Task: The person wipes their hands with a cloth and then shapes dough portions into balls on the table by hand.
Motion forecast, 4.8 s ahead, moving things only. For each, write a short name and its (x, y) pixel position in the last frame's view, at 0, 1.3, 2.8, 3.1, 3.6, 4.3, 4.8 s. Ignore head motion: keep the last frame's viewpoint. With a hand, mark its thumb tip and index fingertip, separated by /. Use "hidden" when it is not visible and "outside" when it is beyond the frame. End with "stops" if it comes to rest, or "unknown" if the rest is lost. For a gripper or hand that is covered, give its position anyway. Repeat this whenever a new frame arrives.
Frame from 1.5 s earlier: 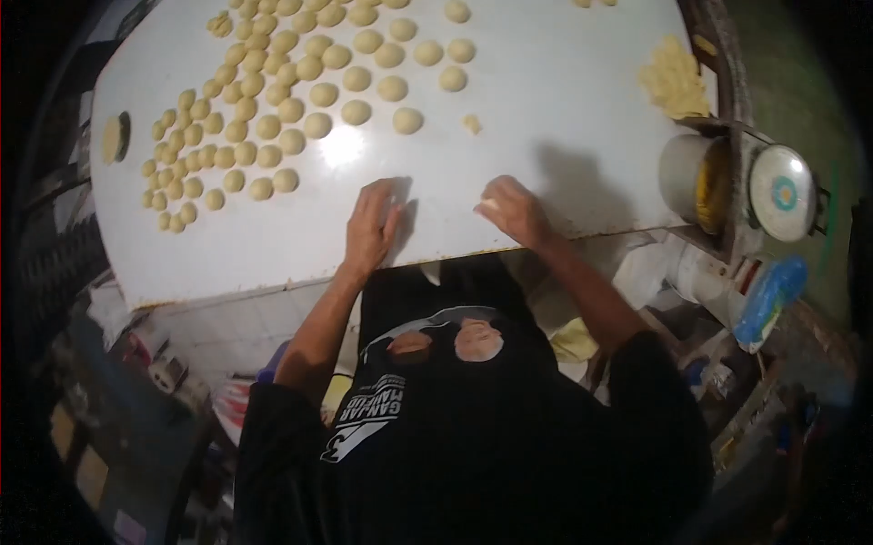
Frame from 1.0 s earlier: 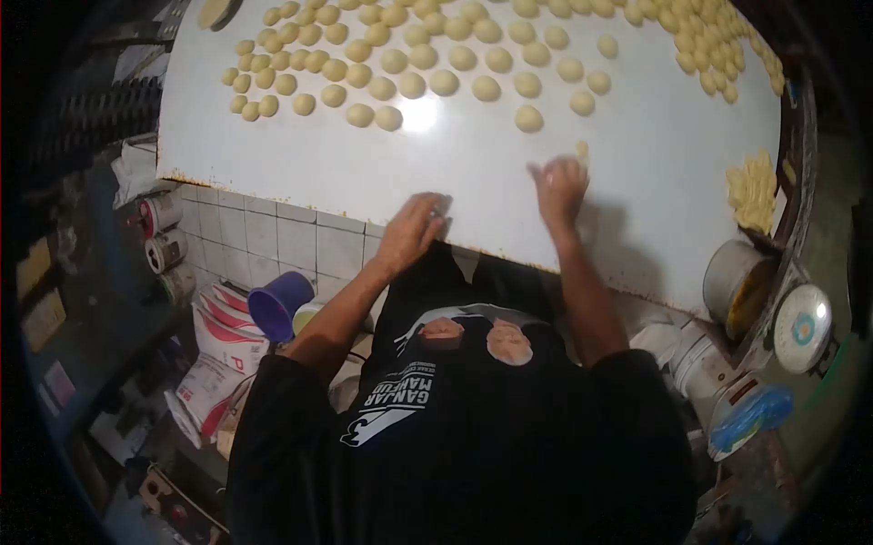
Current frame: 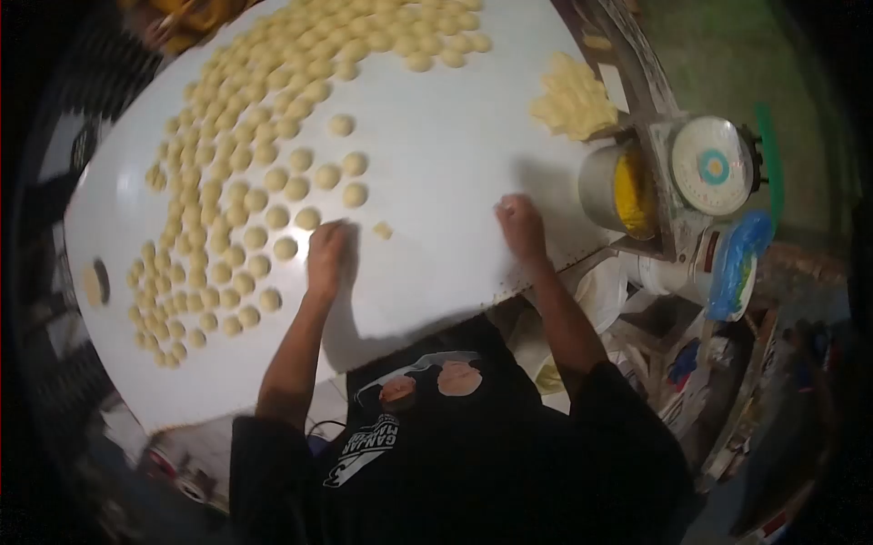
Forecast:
rounded dough portion: hidden (466, 280) hidden (454, 263) hidden hidden hidden
left hand: (350, 242)/(344, 228) (325, 362)/(309, 354) (387, 320)/(380, 316) (387, 309)/(383, 305) (375, 283)/(366, 277) (367, 311)/(355, 295) (374, 288)/(361, 276)
right hand: (495, 208)/(503, 201) (468, 275)/(467, 271) (433, 286)/(440, 273) (436, 257)/(443, 248) (421, 240)/(433, 232) (444, 249)/(449, 237) (436, 240)/(442, 227)

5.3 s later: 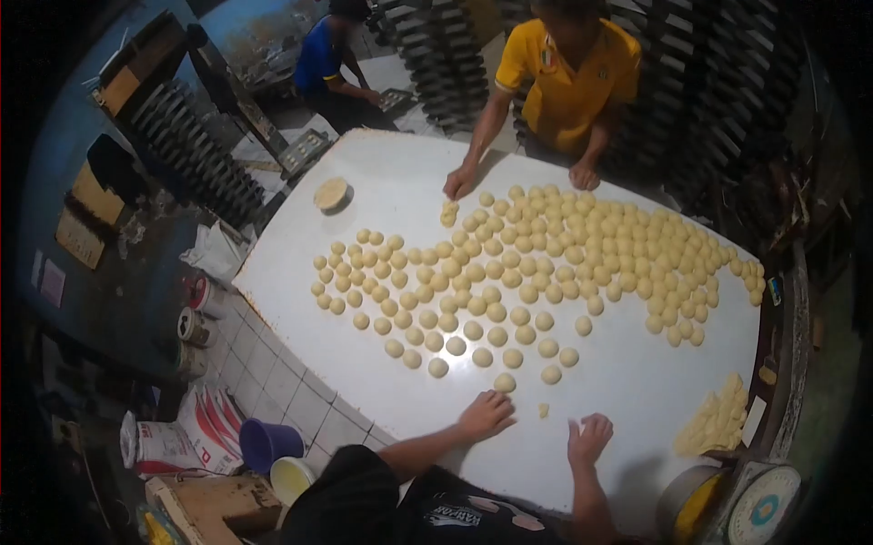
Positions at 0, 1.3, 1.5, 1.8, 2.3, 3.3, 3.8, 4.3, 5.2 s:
left hand: (508, 429)/(508, 417) (490, 435)/(491, 426) stops

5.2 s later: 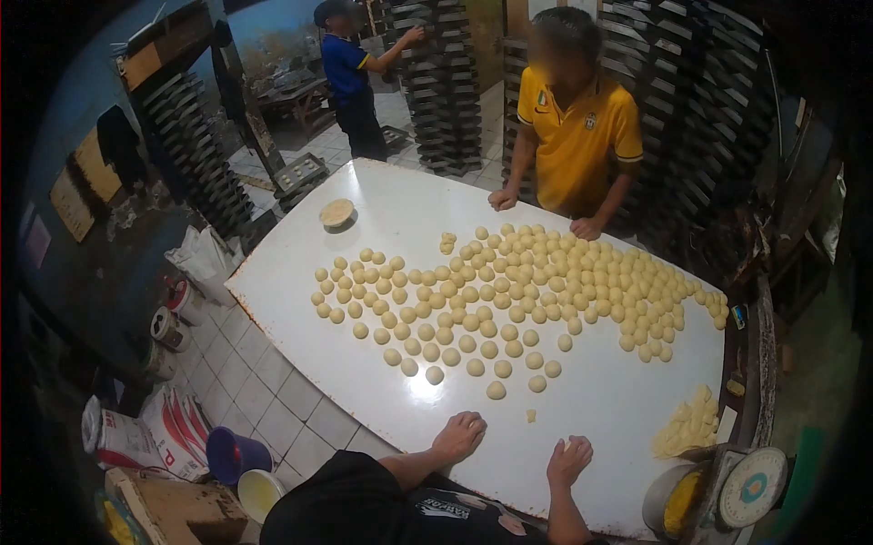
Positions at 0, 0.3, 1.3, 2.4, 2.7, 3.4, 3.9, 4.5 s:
left hand: (484, 435)/(486, 424) (483, 435)/(485, 425) (471, 444)/(472, 434) (467, 441)/(474, 434) (448, 446)/(453, 431) (391, 446)/(398, 432) (386, 422)/(391, 411) (572, 439)/(577, 433)
right hand: (561, 444)/(572, 439) (562, 444)/(572, 439) (531, 468)/(537, 464) (531, 445)/(542, 432) (446, 396)/(459, 383) (467, 426)/(474, 419) (359, 348)/(366, 330) (595, 455)/(601, 456)

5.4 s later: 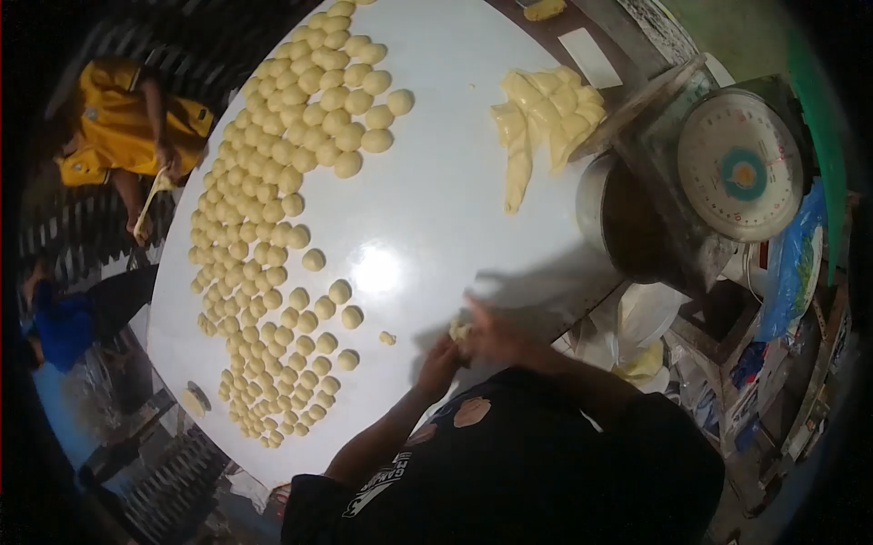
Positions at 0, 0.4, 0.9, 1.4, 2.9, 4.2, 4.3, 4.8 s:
small dough portion: (460, 331) (387, 410) hidden hidden hidden hidden hidden hidden
small dough portion: (516, 184) (511, 174) (469, 278) (432, 362) hidden hidden hidden hidden
left hand: (459, 339)/(469, 331) (394, 418)/(387, 407) (413, 411)/(401, 403) (393, 394)/(384, 392) (415, 393)/(409, 390) (415, 413)/(385, 397) (404, 427)/(374, 413) (414, 451)/(396, 446)
right hand: (470, 317)/(477, 279) (498, 190)/(512, 164) (413, 391)/(415, 382) (423, 370)/(427, 360) (428, 374)/(430, 367) (399, 390)/(398, 379) (415, 379)/(411, 372) (395, 391)/(394, 384)

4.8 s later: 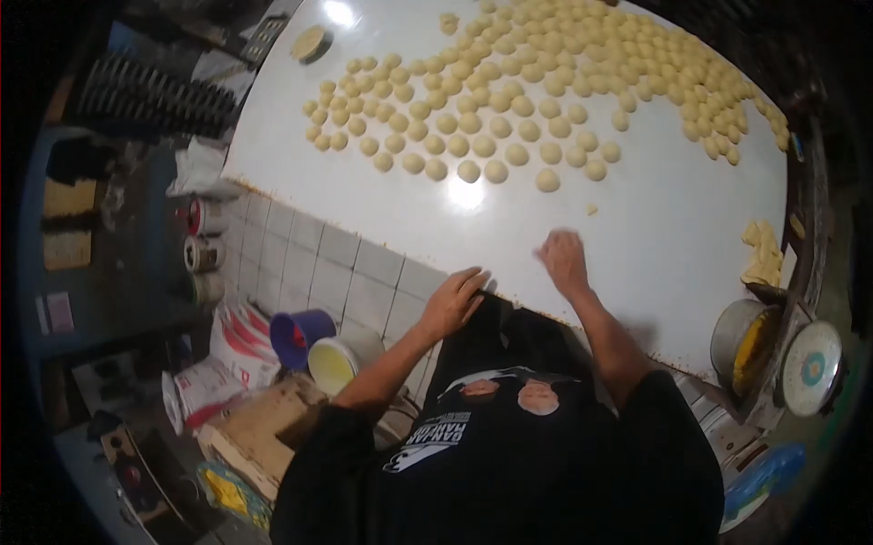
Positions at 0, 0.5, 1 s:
left hand: (478, 299)/(482, 275) (462, 321)/(466, 300) (461, 305)/(466, 287)
right hand: (544, 242)/(555, 237) (541, 231)/(539, 221) (545, 280)/(557, 254)

